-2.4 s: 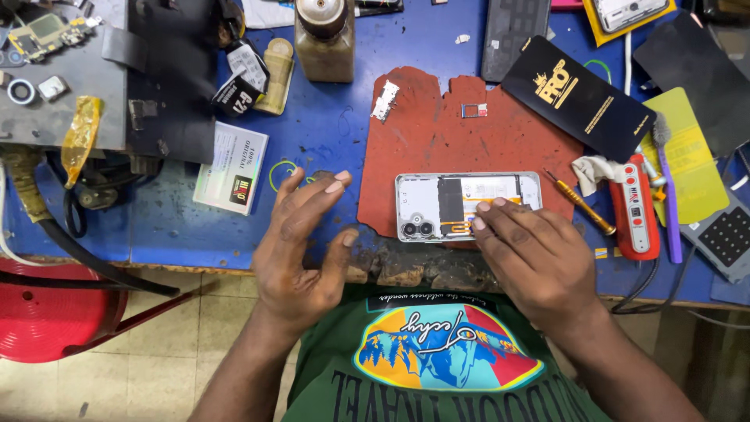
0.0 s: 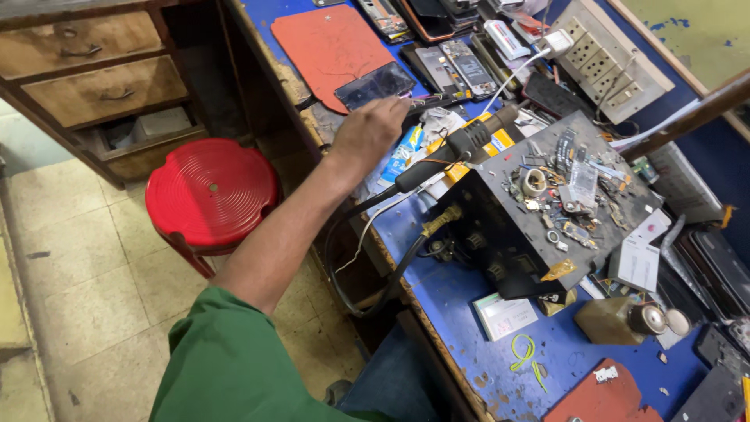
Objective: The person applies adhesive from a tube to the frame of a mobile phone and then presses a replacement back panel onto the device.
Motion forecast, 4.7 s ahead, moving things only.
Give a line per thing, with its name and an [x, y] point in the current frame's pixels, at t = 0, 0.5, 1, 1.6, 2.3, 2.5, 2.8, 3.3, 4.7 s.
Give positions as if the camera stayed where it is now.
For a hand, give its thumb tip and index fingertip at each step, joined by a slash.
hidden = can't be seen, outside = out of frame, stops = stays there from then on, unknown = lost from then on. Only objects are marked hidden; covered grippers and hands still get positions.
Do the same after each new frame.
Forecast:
blue adhesive tube: [402, 156] [402, 156] [390, 162] [537, 389] outside outside outside outside outside
small white tube cap with pin: hidden hidden hidden [500, 297] outside outside outside [541, 378] [539, 374]
dark phone wrapped in rubber bands: [429, 102] [447, 72] [458, 61] hidden hidden hidden hidden hidden hidden
left hand: [393, 112]/[406, 94] [442, 97]/[459, 76] [421, 141]/[416, 113] [547, 378]/[525, 328] outside outside outside [549, 368]/[529, 370] [549, 368]/[526, 369]

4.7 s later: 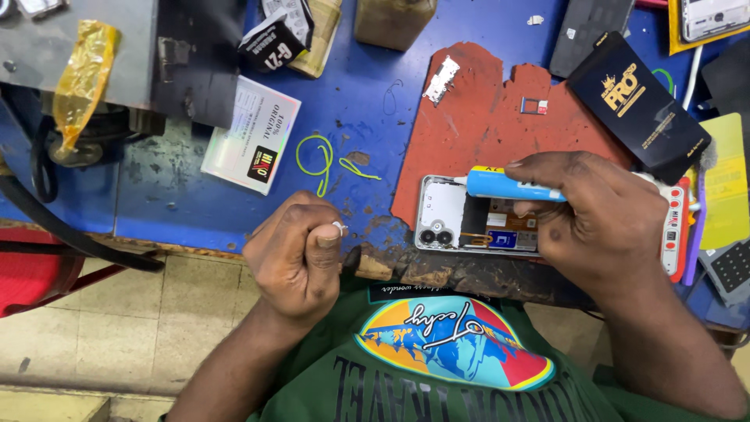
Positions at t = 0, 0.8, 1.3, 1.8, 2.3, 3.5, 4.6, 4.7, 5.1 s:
blue adhesive tube: [516, 185] [577, 190] [622, 198] [648, 205] [643, 227] [627, 264] [575, 262] [568, 262] [545, 258]
small white tube cap with pin: [340, 226] [335, 222] [333, 221] [330, 218] [326, 217] [327, 210] [332, 215] stops
left hand: [334, 217]/[333, 223] [326, 216]/[331, 218] [329, 213]/[328, 215] [326, 213]/[324, 218] [322, 212]/[321, 216] [323, 204]/[320, 213] [327, 208]/[327, 210] stops
right hand: [562, 201]/[527, 173] [607, 193]/[594, 176] [649, 198]/[641, 183] [668, 200]/[668, 188] [670, 227]/[663, 209] [665, 277]/[647, 246] [609, 265]/[589, 244] [605, 266]/[583, 244] [573, 256]/[558, 241]

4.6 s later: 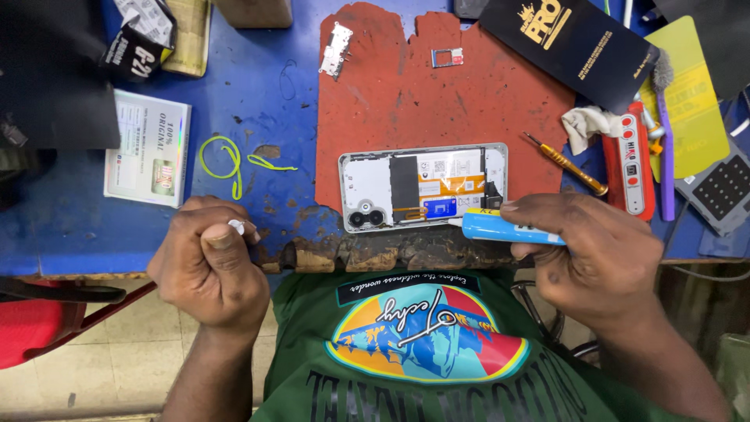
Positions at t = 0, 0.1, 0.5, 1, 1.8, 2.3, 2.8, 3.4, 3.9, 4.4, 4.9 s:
blue adhesive tube: [511, 229] [504, 230] [479, 230] [445, 230] [403, 232] [392, 228] [386, 203] [387, 168] [450, 184] [440, 183] [442, 185]
small white tube cap with pin: [236, 226] [236, 226] [234, 228] [233, 230] [236, 232] [232, 236] [231, 234] [245, 216] [271, 205] [324, 226] [333, 230]
left hand: [218, 223]/[238, 220] [217, 224]/[238, 221] [215, 224]/[238, 224] [216, 225]/[235, 225] [223, 227]/[236, 231] [221, 233]/[235, 234] [229, 230]/[235, 223] [264, 220]/[233, 217] [265, 206]/[271, 190] [310, 222]/[315, 204] [319, 226]/[323, 207]
right hand: [548, 225]/[519, 208] [544, 227]/[512, 209] [510, 222]/[486, 210] [472, 217]/[449, 212] [436, 222]/[402, 211] [418, 216]/[389, 207] [412, 193]/[384, 184] [408, 164]/[382, 147] [465, 207]/[458, 156] [461, 190]/[434, 157] [465, 194]/[438, 161]

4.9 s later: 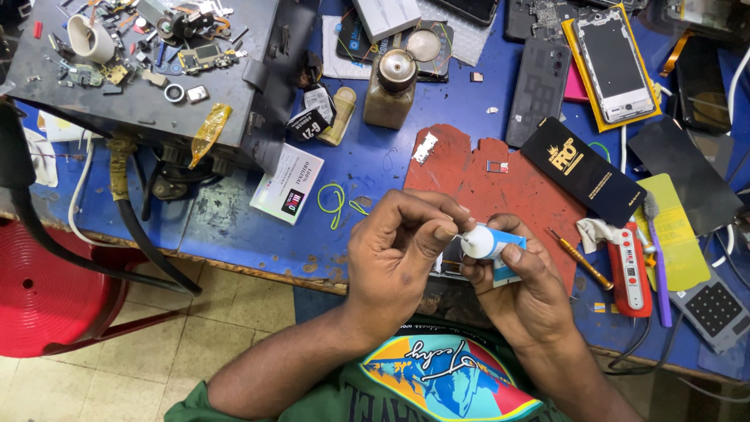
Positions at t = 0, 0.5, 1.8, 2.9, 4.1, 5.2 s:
blue adhesive tube: [497, 244] [519, 247] [386, 199] [372, 203] [349, 192] [349, 192]
small white tube cap with pin: [450, 234] [453, 236] [414, 175] [403, 177] [400, 160] [400, 160]
mint phone back panel with dark inner side: [710, 311] [710, 311] [710, 311] [710, 311] [486, 262] [460, 273]
left hand: [447, 227]/[442, 224] [452, 239]/[441, 227] [386, 213]/[377, 181] [351, 210]/[355, 187] [528, 243]/[522, 222] [559, 305]/[569, 230]
right hand: [514, 249]/[493, 229] [518, 261]/[510, 240] [745, 143]/outside outside [526, 304]/[511, 255] [587, 324]/[487, 264]

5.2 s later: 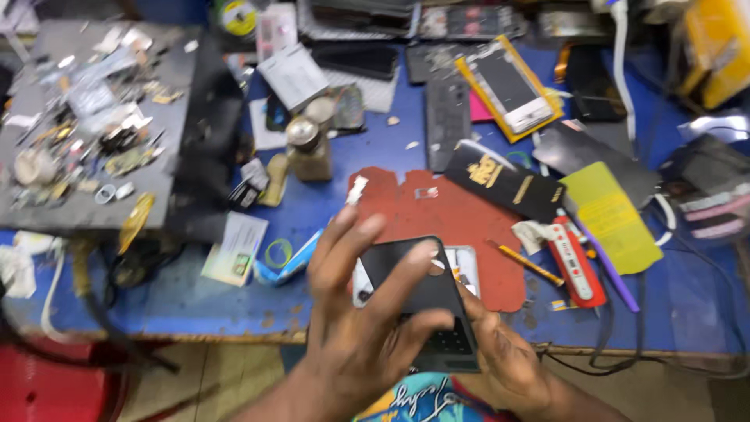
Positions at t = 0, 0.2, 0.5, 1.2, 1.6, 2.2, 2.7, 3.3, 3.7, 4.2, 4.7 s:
smartphone with open back: [422, 273] [422, 273] [422, 273] [422, 273] [422, 273] [394, 266] [399, 267] [397, 266] [398, 264] [406, 264] [408, 263]
mint phone back panel with dark inner side: [420, 299] [431, 312] [423, 311] [437, 329] [485, 234] [425, 270] [430, 276] [430, 282] stops
left hand: [444, 311]/[407, 249] [427, 280]/[427, 253] [384, 231]/[368, 228] [379, 263]/[382, 241] [292, 276]/[289, 282] [338, 293]/[335, 279] [347, 313]/[349, 292] [353, 316]/[357, 292] [353, 318]/[363, 292] [366, 317]/[373, 288] [387, 289]/[384, 259]
right hand: [498, 322]/[420, 286] [475, 327]/[414, 288] [469, 320]/[403, 296] [464, 315]/[406, 311] [475, 291]/[451, 251] [426, 296]/[379, 288] [426, 296]/[381, 289] [427, 304]/[378, 285] [431, 305]/[387, 284] [451, 290]/[422, 275] [460, 291]/[437, 270]

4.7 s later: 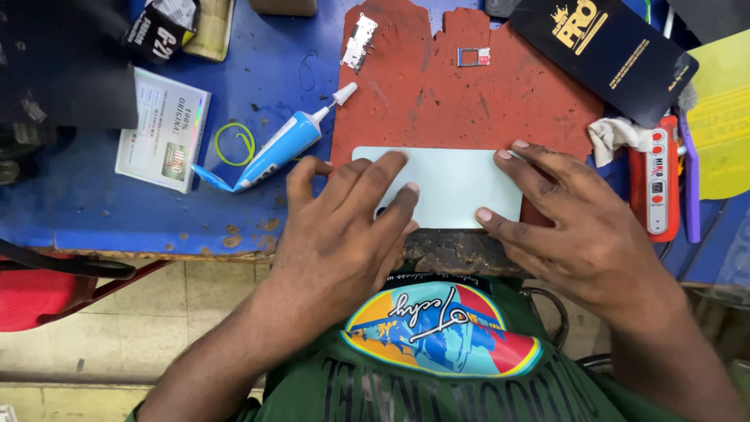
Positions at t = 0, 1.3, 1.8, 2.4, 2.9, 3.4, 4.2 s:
left hand: [405, 235]/[408, 193] [390, 228]/[390, 217] [390, 224]/[394, 208] [400, 220]/[407, 194] [400, 221]/[409, 195] [400, 227]/[409, 198] [393, 226]/[406, 200]
right hand: [506, 242]/[482, 211] [449, 251]/[425, 235] [423, 241]/[419, 234] [430, 243]/[420, 227] [441, 239]/[430, 226] [429, 247]/[424, 234] [454, 239]/[445, 221]

